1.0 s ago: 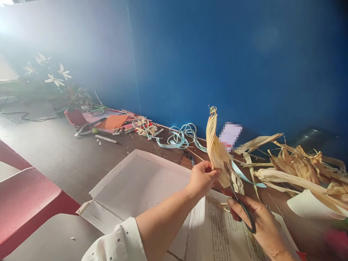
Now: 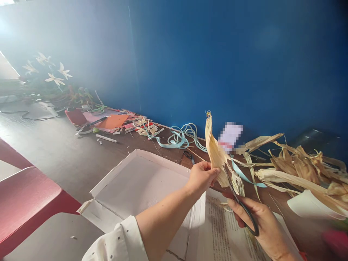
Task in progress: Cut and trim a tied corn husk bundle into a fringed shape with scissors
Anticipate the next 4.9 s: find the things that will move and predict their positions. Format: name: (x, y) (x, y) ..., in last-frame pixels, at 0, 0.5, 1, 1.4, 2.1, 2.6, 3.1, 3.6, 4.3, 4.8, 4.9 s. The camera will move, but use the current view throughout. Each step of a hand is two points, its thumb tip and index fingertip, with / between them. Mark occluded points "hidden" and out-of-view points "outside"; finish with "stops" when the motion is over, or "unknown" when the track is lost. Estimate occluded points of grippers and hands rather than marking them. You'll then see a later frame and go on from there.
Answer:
tied corn husk bundle: (216, 152) (213, 149) (217, 151) (216, 153) (216, 153) (216, 154) (224, 158) stops
left hand: (219, 169)/(216, 173) (214, 165)/(211, 168) (216, 169)/(214, 172) (219, 171)/(215, 174) (218, 171)/(214, 174) (218, 171)/(215, 174) (223, 175)/(220, 178) (226, 175)/(221, 178) (229, 179)/(220, 182) (233, 182)/(223, 183) (233, 183)/(222, 182)
right hand: (228, 200)/(224, 201) (227, 202)/(220, 198) (228, 201)/(222, 198) (228, 200)/(223, 197) (228, 200)/(223, 199) (225, 202)/(223, 199) (229, 199)/(225, 201) (229, 198)/(226, 204) (228, 203)/(223, 198) (230, 203)/(229, 210) (230, 203)/(225, 207)

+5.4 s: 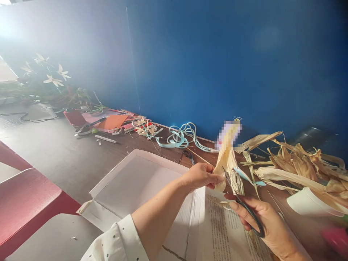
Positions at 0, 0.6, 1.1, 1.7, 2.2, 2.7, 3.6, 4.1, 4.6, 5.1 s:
tied corn husk bundle: (227, 154) (235, 152) (236, 151) (231, 152) (231, 153) (231, 153) (232, 153) (241, 150) (231, 145) (226, 144)
black-handled scissors: (240, 201) (241, 201) (239, 200) (238, 201) (239, 201) (240, 202) (241, 204) (240, 201) (232, 203) (232, 202)
left hand: (231, 179)/(221, 180) (228, 176)/(218, 177) (225, 175)/(217, 176) (227, 177)/(219, 179) (228, 179)/(219, 181) (229, 178)/(220, 181) (226, 179)/(217, 180) (223, 176)/(215, 176) (218, 171)/(213, 171) (217, 169)/(213, 170)
right hand: (230, 201)/(227, 202) (229, 206)/(229, 207) (227, 203)/(224, 200) (228, 201)/(225, 200) (229, 201)/(226, 202) (229, 201)/(227, 203) (230, 203)/(228, 208) (229, 200)/(224, 197) (220, 202)/(213, 195) (221, 203)/(216, 197)

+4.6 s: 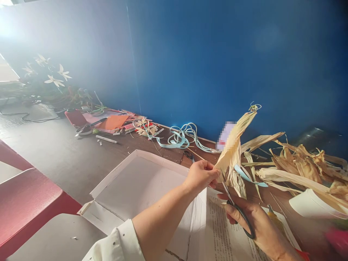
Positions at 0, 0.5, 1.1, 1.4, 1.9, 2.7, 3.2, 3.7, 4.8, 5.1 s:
tied corn husk bundle: (233, 146) (228, 144) (224, 143) (219, 144) (222, 147) (216, 151) (215, 158) (216, 158) (216, 161) (220, 161)
right hand: (222, 204)/(215, 197) (223, 204)/(218, 199) (224, 202)/(219, 200) (223, 202)/(220, 200) (222, 203)/(220, 197) (222, 203)/(220, 198) (225, 200)/(222, 197) (226, 200)/(222, 200) (226, 200)/(221, 197) (225, 201)/(220, 200)

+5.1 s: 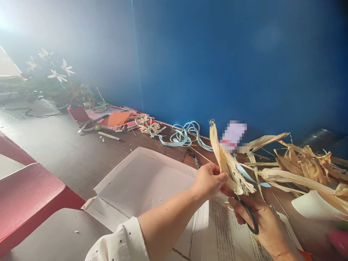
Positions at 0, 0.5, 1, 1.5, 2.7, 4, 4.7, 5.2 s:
tied corn husk bundle: (225, 160) (223, 159) (225, 161) (226, 161) (222, 159) (209, 151) (227, 164) (229, 168)
black-handled scissors: (241, 202) (241, 201) (243, 202) (244, 204) (240, 202) (238, 202) (248, 206) (251, 207)
left hand: (227, 175)/(222, 174) (227, 174)/(223, 174) (227, 175)/(224, 175) (229, 177)/(225, 177) (224, 173)/(222, 174) (215, 160)/(210, 164) (234, 177)/(226, 179) (238, 182)/(229, 183)
right hand: (229, 200)/(223, 199) (229, 200)/(224, 195) (230, 201)/(232, 209) (230, 199)/(234, 210) (227, 203)/(225, 195) (230, 205)/(223, 202) (234, 203)/(234, 213) (235, 204)/(240, 218)

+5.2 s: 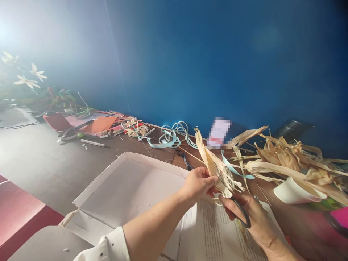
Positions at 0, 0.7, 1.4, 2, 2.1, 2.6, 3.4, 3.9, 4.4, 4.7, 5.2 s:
tied corn husk bundle: (213, 165) (213, 164) (212, 165) (214, 167) (215, 167) (217, 169) (210, 165) (213, 149) (220, 149) (227, 151) (226, 153)
black-handled scissors: (234, 201) (234, 201) (246, 188) (243, 188) (242, 189) (239, 189) (233, 188) (235, 189) (224, 208) (223, 199) (226, 198)
left hand: (221, 177)/(214, 179) (219, 177)/(214, 179) (214, 178)/(212, 179) (218, 182)/(213, 181) (219, 183)/(214, 182) (222, 177)/(218, 184) (216, 172)/(210, 177) (208, 172)/(206, 172) (198, 162)/(198, 162) (205, 165)/(203, 165) (210, 169)/(204, 169)
right hand: (219, 200)/(226, 212) (220, 198)/(226, 211) (231, 186)/(231, 175) (228, 191)/(232, 180) (228, 190)/(232, 181) (225, 192)/(227, 182) (218, 193)/(221, 183) (223, 188)/(224, 187) (217, 213)/(216, 210) (214, 201)/(216, 204) (218, 197)/(217, 199)

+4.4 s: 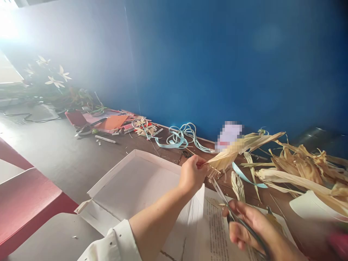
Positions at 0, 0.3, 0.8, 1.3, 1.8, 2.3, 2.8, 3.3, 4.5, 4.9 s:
tied corn husk bundle: (231, 153) (238, 156) (237, 158) (239, 160) (233, 159) (234, 158) (233, 157) (235, 158) (232, 157) (211, 154)
black-handled scissors: (233, 215) (231, 206) (236, 205) (235, 205) (236, 202) (237, 204) (236, 203) (237, 203) (236, 203) (234, 203)
left hand: (206, 165)/(206, 165) (213, 169)/(211, 169) (219, 173)/(213, 172) (223, 178)/(217, 177) (226, 176)/(215, 176) (227, 177)/(214, 177) (226, 177)/(214, 177) (226, 176)/(215, 177) (225, 176)/(213, 175) (218, 168)/(210, 170)
right hand: (225, 219)/(224, 216) (222, 206)/(224, 210) (227, 203)/(225, 205) (225, 203)/(224, 204) (227, 202)/(227, 205) (228, 202)/(227, 206) (226, 205)/(226, 205) (226, 205)/(227, 207) (225, 204)/(222, 204) (224, 203)/(221, 205)

